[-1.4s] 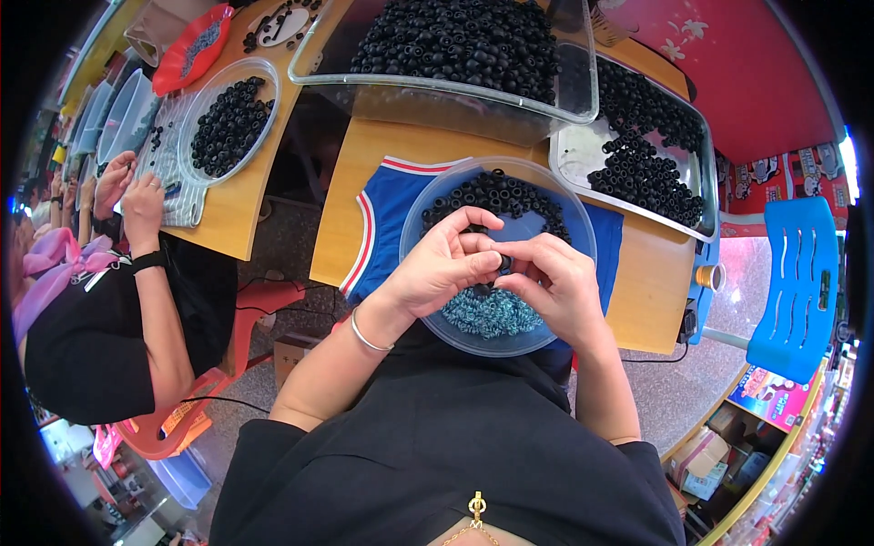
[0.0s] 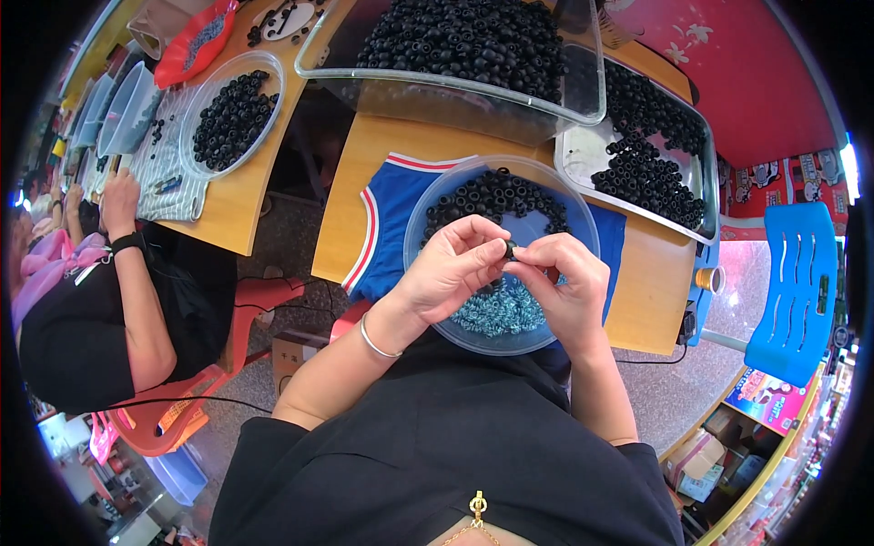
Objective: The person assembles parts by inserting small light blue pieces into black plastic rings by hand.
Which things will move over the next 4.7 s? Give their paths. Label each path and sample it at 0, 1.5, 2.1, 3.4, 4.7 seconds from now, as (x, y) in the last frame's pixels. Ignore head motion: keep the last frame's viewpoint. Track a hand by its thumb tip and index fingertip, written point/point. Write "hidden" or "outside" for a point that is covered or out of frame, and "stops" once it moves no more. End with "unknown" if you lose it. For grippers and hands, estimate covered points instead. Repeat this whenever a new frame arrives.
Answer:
left hand: (498, 239)/(505, 232) (502, 258)/(505, 244) (511, 257)/(517, 242) (497, 246)/(505, 233) (498, 247)/(507, 230)
right hand: (511, 263)/(527, 253) (533, 264)/(534, 254) (539, 255)/(541, 243) (527, 227)/(531, 219) (515, 265)/(527, 251)

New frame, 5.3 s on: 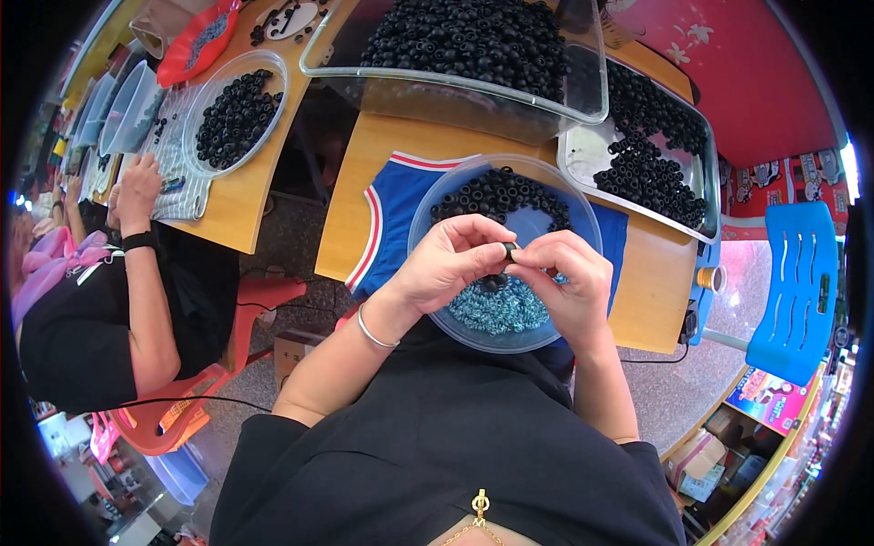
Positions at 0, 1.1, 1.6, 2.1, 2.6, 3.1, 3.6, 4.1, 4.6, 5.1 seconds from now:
black plastic ring: (509, 251) (530, 249) (527, 110) hidden hidden hidden hidden hidden hidden hidden
left hand: (500, 246)/(512, 231) (526, 232)/(535, 203) (526, 110)/(522, 97) (503, 272)/(507, 259) (494, 272)/(500, 261) (493, 240)/(504, 230) (498, 242)/(512, 232) (486, 237)/(499, 226) (489, 234)/(509, 222) (498, 242)/(512, 227)
right hand: (513, 263)/(526, 253) (520, 261)/(526, 228) (552, 218)/(556, 191) (539, 220)/(532, 199) (527, 266)/(531, 253) (528, 249)/(529, 235) (527, 251)/(525, 236) (539, 235)/(542, 224) (528, 253)/(527, 234) (519, 264)/(526, 247)

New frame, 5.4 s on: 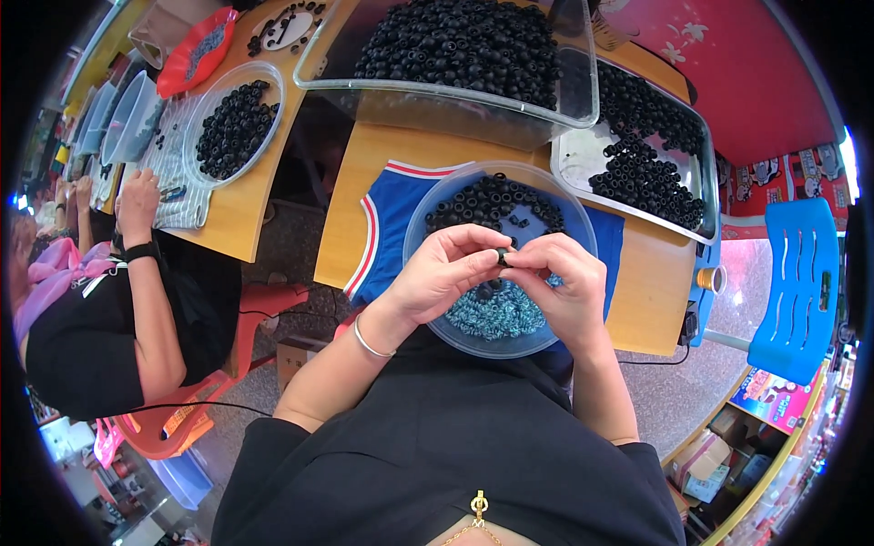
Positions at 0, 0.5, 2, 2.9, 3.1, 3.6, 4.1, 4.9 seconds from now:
left hand: (493, 250)/(507, 235) (493, 252)/(507, 238) (498, 283)/(510, 272) (479, 256)/(493, 241) (479, 255)/(493, 239) (490, 265)/(497, 253) (502, 272)/(507, 260) (506, 271)/(506, 260)
right hand: (510, 270)/(516, 255) (507, 273)/(517, 256) (541, 234)/(538, 219) (529, 266)/(523, 259) (520, 269)/(518, 257) stops

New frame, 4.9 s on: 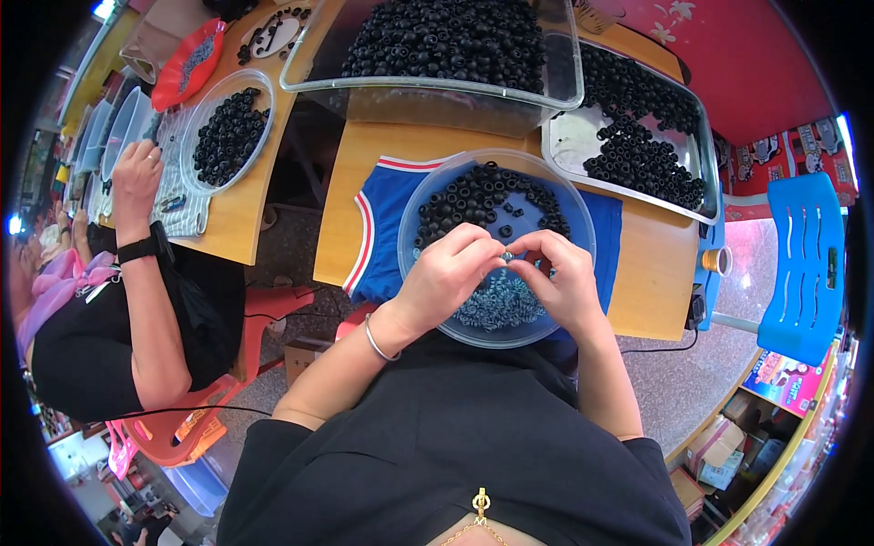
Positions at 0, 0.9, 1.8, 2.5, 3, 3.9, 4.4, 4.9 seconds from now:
left hand: (502, 260)/(501, 249) (511, 254)/(512, 259) (514, 257)/(513, 253) (518, 258)/(511, 283) (520, 290)/(505, 313) (488, 237)/(505, 226) (488, 230)/(499, 221) (480, 230)/(492, 220)
right hand: (516, 261)/(519, 244) (529, 252)/(534, 246) (529, 250)/(535, 243) (545, 270)/(537, 251) (550, 276)/(546, 264) (520, 260)/(528, 247) (511, 256)/(522, 247) (538, 218)/(546, 210)

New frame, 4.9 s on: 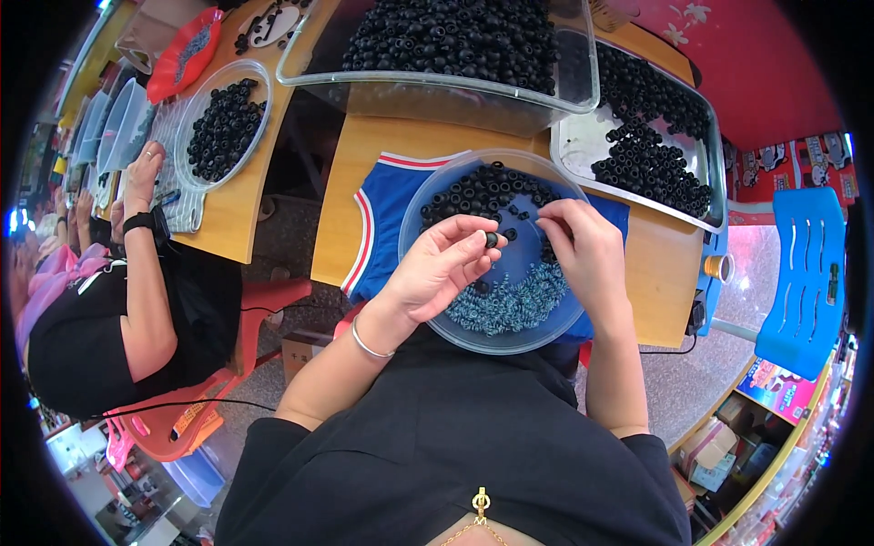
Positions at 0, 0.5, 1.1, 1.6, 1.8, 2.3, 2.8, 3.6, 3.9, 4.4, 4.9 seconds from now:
black plastic ring: (492, 240) (488, 241) (503, 254) (508, 253) (507, 253) (509, 258) (513, 268) hidden hidden hidden hidden
small black pin: hidden (523, 220) (516, 257) hidden hidden hidden hidden hidden hidden hidden hidden
left hand: (483, 234)/(496, 223) (478, 231)/(496, 221) (491, 248)/(506, 233) (499, 252)/(508, 233) (499, 255)/(506, 234) (499, 256)/(507, 236) (501, 253)/(501, 219) (502, 143)/(507, 121) (485, 270)/(490, 251) (507, 271)/(513, 256) (500, 250)/(502, 235)
right hand: (543, 222)/(551, 214) (532, 224)/(533, 212) (516, 264)/(528, 246) (512, 266)/(530, 251) (511, 266)/(530, 252) (504, 276)/(516, 240) (503, 284)/(507, 247) (502, 270)/(505, 253) (512, 263)/(514, 250) (540, 249)/(539, 234) (531, 257)/(533, 244)

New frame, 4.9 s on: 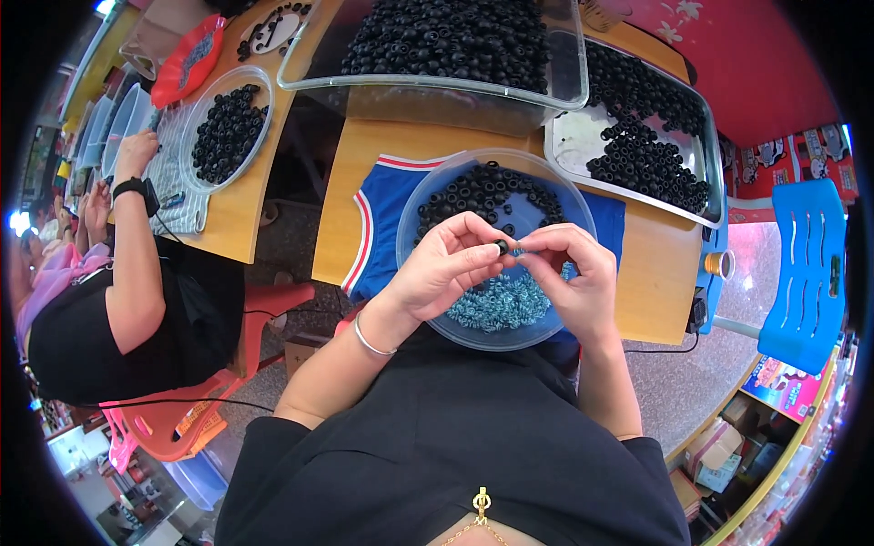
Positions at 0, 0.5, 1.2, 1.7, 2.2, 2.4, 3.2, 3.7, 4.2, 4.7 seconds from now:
black plastic ring: (501, 247) (495, 254) (486, 246) (482, 248) (490, 245) (493, 249) (494, 256) (495, 281) (510, 123) hidden
left hand: (496, 247)/(498, 232) (487, 250)/(488, 237) (479, 250)/(484, 229) (479, 247)/(489, 227) (477, 240)/(495, 225) (480, 244)/(496, 226) (483, 252)/(494, 238) (491, 270)/(497, 231) (507, 131)/(497, 116) (374, 170)/(372, 159)
right hand: (526, 254)/(527, 240) (509, 266)/(506, 247) (530, 221)/(526, 205) (520, 212)/(516, 198) (518, 246)/(516, 229) (508, 257)/(512, 242) (500, 270)/(513, 254) (493, 295)/(493, 267) (570, 253)/(573, 222) (643, 258)/(641, 263)

